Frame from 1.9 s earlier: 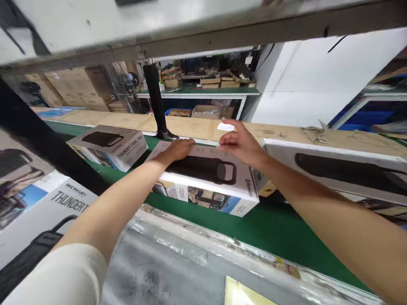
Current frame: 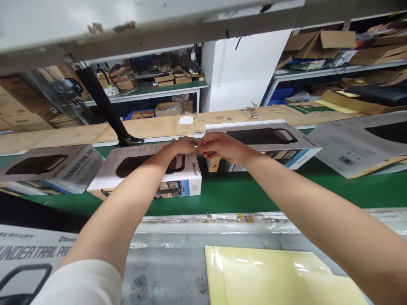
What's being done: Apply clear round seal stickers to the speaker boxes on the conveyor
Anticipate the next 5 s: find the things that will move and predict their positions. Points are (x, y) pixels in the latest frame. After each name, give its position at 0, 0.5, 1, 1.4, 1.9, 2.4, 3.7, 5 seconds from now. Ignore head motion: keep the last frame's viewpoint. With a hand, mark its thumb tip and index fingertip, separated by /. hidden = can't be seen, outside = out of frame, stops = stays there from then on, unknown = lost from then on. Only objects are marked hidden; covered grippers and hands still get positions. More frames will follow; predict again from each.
white speaker box: (153, 172) (150, 173) (150, 174) (146, 175) (145, 175) (141, 177) (135, 175) (144, 176)
left hand: (199, 151)/(198, 148) (193, 150)/(200, 150) (195, 150)/(199, 151) (193, 148)/(197, 147) (187, 150)/(192, 148) (186, 151)/(189, 148) (178, 151)/(182, 148) (169, 155)/(174, 141)
right hand: (195, 151)/(201, 148) (189, 155)/(196, 151) (190, 151)/(195, 146) (196, 154)/(196, 146) (189, 154)/(190, 148) (182, 151)/(190, 146) (175, 153)/(178, 156) outside

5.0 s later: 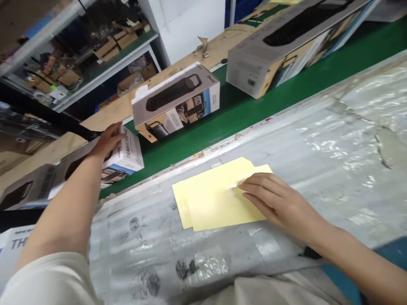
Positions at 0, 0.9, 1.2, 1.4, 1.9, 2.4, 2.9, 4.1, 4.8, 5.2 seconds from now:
white speaker box: (105, 161) (79, 179) stops
white speaker box: (177, 103) (177, 103) (177, 103) (177, 103) (177, 103) (177, 103) (177, 103) (151, 118) (151, 120) (148, 122)
clear round seal sticker: hidden hidden hidden hidden (221, 177) (226, 181) (234, 181) (152, 126) hidden hidden
left hand: (125, 136)/(124, 122) (217, 201)/(219, 193) (218, 201)/(218, 193) (216, 200)/(221, 196) (208, 197)/(227, 201) (208, 197)/(228, 201) (209, 201)/(226, 202) (154, 129)/(150, 119) (151, 131)/(146, 122) (149, 133)/(145, 123)
right hand: (246, 195)/(235, 191) (241, 202)/(234, 210) (242, 206)/(233, 211) (248, 204)/(250, 209) (250, 189)/(224, 182) (249, 189)/(227, 184) (255, 192)/(235, 185) (155, 122)/(139, 111) (148, 115)/(137, 94) (145, 130)/(132, 105)

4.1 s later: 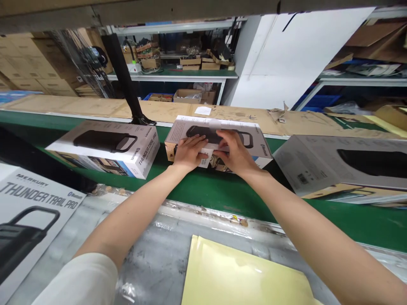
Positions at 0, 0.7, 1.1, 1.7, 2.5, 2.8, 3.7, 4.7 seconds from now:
white speaker box: (218, 144) (212, 144) (209, 144) (211, 150) (206, 161) (205, 159) (204, 157) (191, 153)
left hand: (206, 153)/(209, 141) (201, 153)/(203, 141) (199, 152)/(201, 141) (176, 139)/(170, 137) (168, 150)/(171, 141) (166, 152)/(170, 140) (160, 150)/(164, 140) (252, 284)/(255, 287)
right hand: (217, 150)/(213, 132) (218, 140)/(223, 116) (199, 149)/(202, 118) (246, 151)/(264, 123) (164, 144)/(169, 138) (163, 144)/(165, 139) (169, 136)/(158, 137) (270, 283)/(255, 275)

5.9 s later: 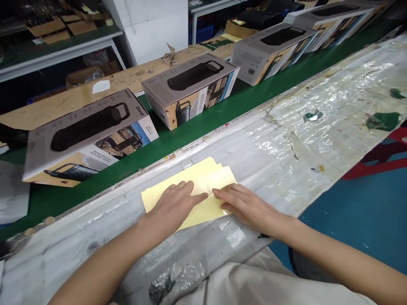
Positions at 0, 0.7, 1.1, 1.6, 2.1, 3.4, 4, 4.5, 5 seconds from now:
white speaker box: (92, 139) (92, 139) (92, 139) (105, 144) (115, 154) hidden (72, 165) (66, 170) (59, 173)
clear round seal sticker: hidden hidden hidden (115, 113) hidden (109, 117) (105, 127) (99, 129) (95, 130)
left hand: (188, 199)/(207, 197) (189, 199)/(206, 197) (193, 210)/(206, 204) (67, 118)/(75, 121) (71, 128)/(78, 131) unknown
right hand: (226, 203)/(215, 188) (231, 210)/(218, 205) unknown

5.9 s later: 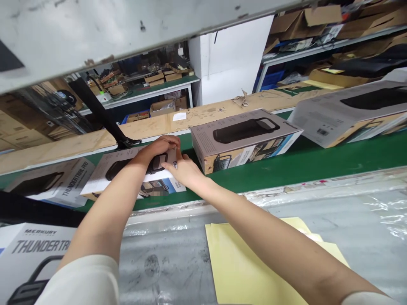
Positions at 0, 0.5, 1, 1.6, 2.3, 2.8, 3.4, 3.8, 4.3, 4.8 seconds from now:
white speaker box: (137, 174) (132, 175) (120, 173) stops
yellow sticker backing sheet: (277, 264) (277, 264) (277, 270) (268, 259) (282, 270) (287, 275) (283, 277) stops
right hand: (161, 163)/(173, 152) (165, 179)/(173, 177) (363, 293)/(334, 278) outside outside outside (241, 150)/(236, 144) (229, 149)/(217, 146) (213, 143)/(217, 139) (381, 266)/(363, 246)

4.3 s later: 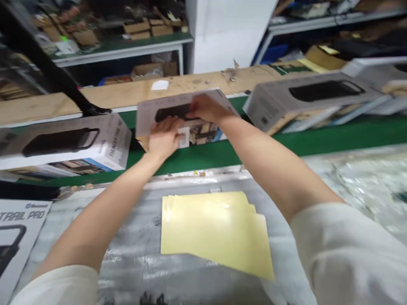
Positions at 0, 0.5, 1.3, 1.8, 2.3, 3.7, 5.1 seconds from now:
yellow sticker backing sheet: (218, 236) (218, 236) outside outside outside hidden hidden
stack of yellow sticker sheets: (209, 216) (209, 216) (220, 235) (208, 237) (209, 235) (207, 245) (207, 245)
clear round seal sticker: hidden hidden hidden hidden hidden (168, 235) (163, 173)
left hand: (181, 137)/(184, 122) (202, 170)/(195, 154) outside outside (166, 221)/(170, 220) (167, 235)/(170, 235) (106, 129)/(102, 122)
right hand: (182, 120)/(187, 115) (281, 228)/(277, 214) (205, 283)/(194, 258) (181, 257)/(180, 251) (171, 237)/(168, 243) (194, 239)/(162, 234) (167, 163)/(166, 123)

